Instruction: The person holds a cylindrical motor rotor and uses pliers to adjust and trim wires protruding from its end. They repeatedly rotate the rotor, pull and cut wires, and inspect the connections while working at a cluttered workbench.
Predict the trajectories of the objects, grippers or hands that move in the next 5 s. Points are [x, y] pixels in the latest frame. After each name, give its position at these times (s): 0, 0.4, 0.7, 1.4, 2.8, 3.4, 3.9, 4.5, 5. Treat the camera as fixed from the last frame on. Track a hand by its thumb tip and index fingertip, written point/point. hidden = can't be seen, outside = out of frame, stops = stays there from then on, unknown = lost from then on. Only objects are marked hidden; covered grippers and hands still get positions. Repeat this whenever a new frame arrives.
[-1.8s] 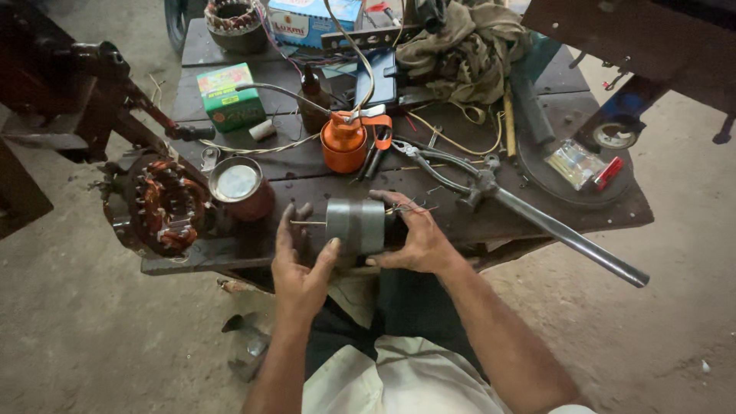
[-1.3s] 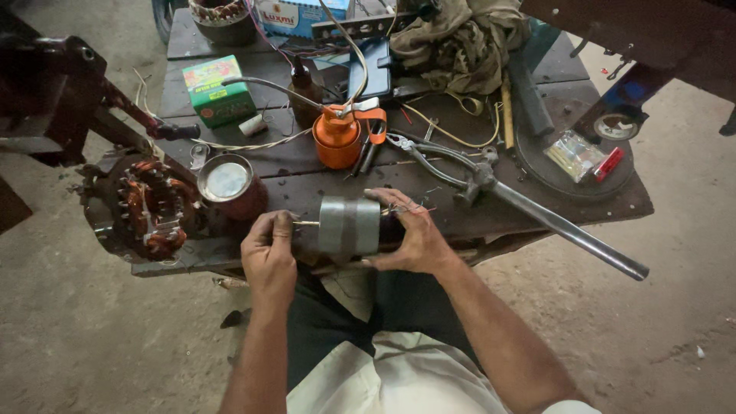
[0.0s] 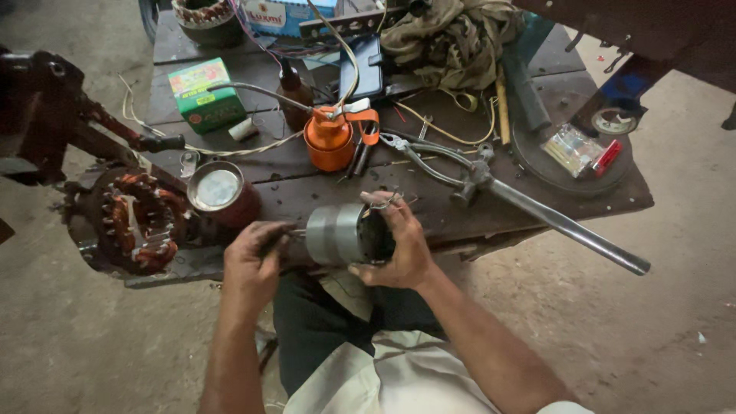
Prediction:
grey cylindrical electric motor with shaft and wires: [345, 235] [348, 233] [347, 233] [348, 234] [391, 249] [393, 245] [422, 239] [407, 264] [406, 256]
left hand: [284, 236]/[289, 223] [281, 225]/[292, 230] [280, 223]/[296, 236] [278, 225]/[288, 252] [360, 250]/[361, 232] [354, 247]/[358, 231] [380, 241]/[387, 229] [368, 247]/[377, 230] [365, 248]/[374, 229]
right hand: [353, 263]/[367, 194] [368, 261]/[373, 195] [367, 263]/[369, 196] [369, 266]/[367, 200] [367, 277]/[401, 212] [374, 298]/[403, 191] [391, 266]/[435, 205] [370, 283]/[419, 231] [372, 274]/[413, 220]

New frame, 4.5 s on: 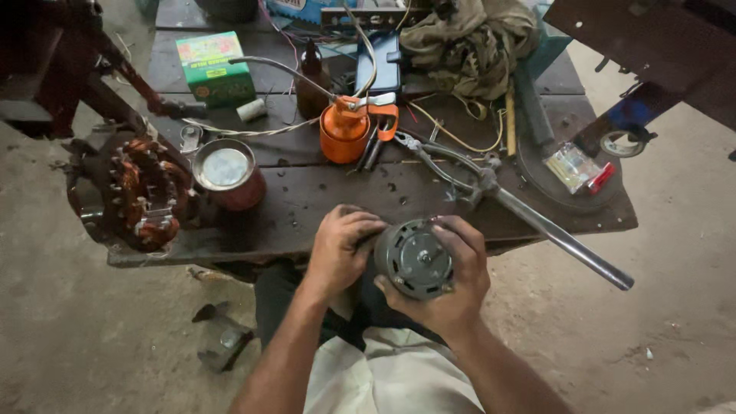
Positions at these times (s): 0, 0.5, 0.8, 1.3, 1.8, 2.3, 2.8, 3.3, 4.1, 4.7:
grey cylindrical electric motor with shaft and wires: [414, 258] [413, 249] [413, 236] [410, 239] [409, 235] [408, 242] [415, 241] [392, 248] [352, 206] [354, 207]
left hand: [372, 238]/[383, 222] [368, 238]/[380, 220] [369, 234]/[381, 216] [368, 237]/[378, 220] [369, 241]/[380, 224] [368, 244]/[379, 226] [367, 239]/[381, 221] [340, 243]/[346, 225] [376, 235]/[300, 187] [377, 241]/[314, 186]
right hand: [379, 272]/[439, 225] [380, 264]/[430, 214] [384, 261]/[437, 207] [378, 256]/[427, 205] [381, 261]/[424, 207] [380, 266]/[424, 216] [389, 260]/[431, 212] [381, 289]/[429, 208] [375, 243]/[393, 178] [390, 212]/[388, 219]

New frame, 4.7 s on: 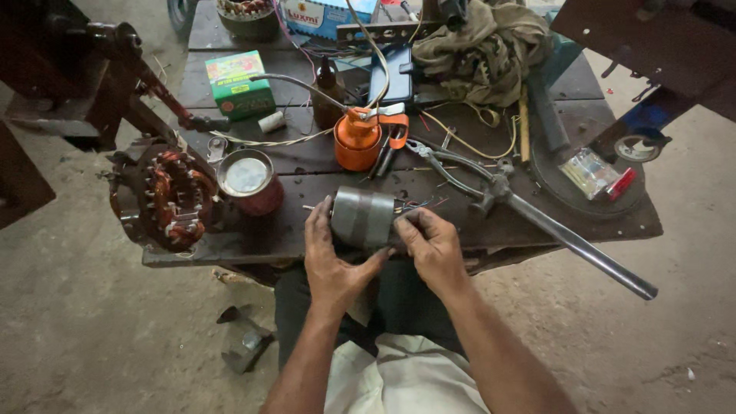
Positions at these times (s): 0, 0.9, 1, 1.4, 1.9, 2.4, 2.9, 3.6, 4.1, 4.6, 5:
right hand: [398, 223]/[397, 230] [548, 193]/[546, 183] [542, 194]/[537, 183] [525, 199]/[529, 179] [528, 192]/[540, 179] [404, 226]/[402, 221] [400, 226]/[400, 221] [404, 230]/[400, 223] [405, 234]/[404, 217] [391, 242]/[390, 227] [407, 242]/[411, 221]

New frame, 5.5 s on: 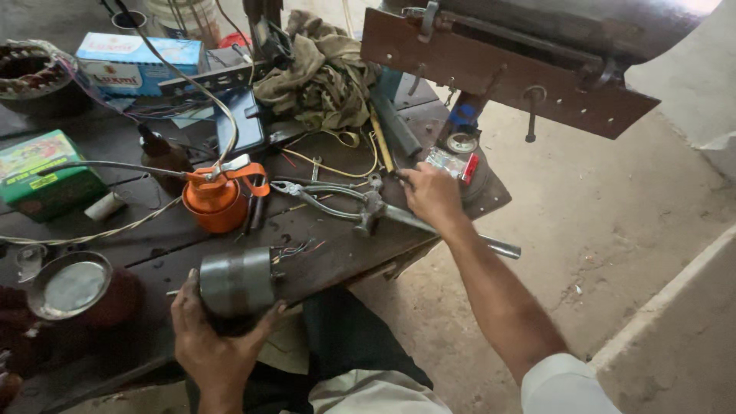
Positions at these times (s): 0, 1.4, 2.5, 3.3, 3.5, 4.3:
right hand: [403, 184]/[399, 175] [399, 194]/[407, 177] [293, 283]/[295, 268] [285, 285]/[286, 275] [284, 283]/[286, 271] [276, 311]/[277, 303]

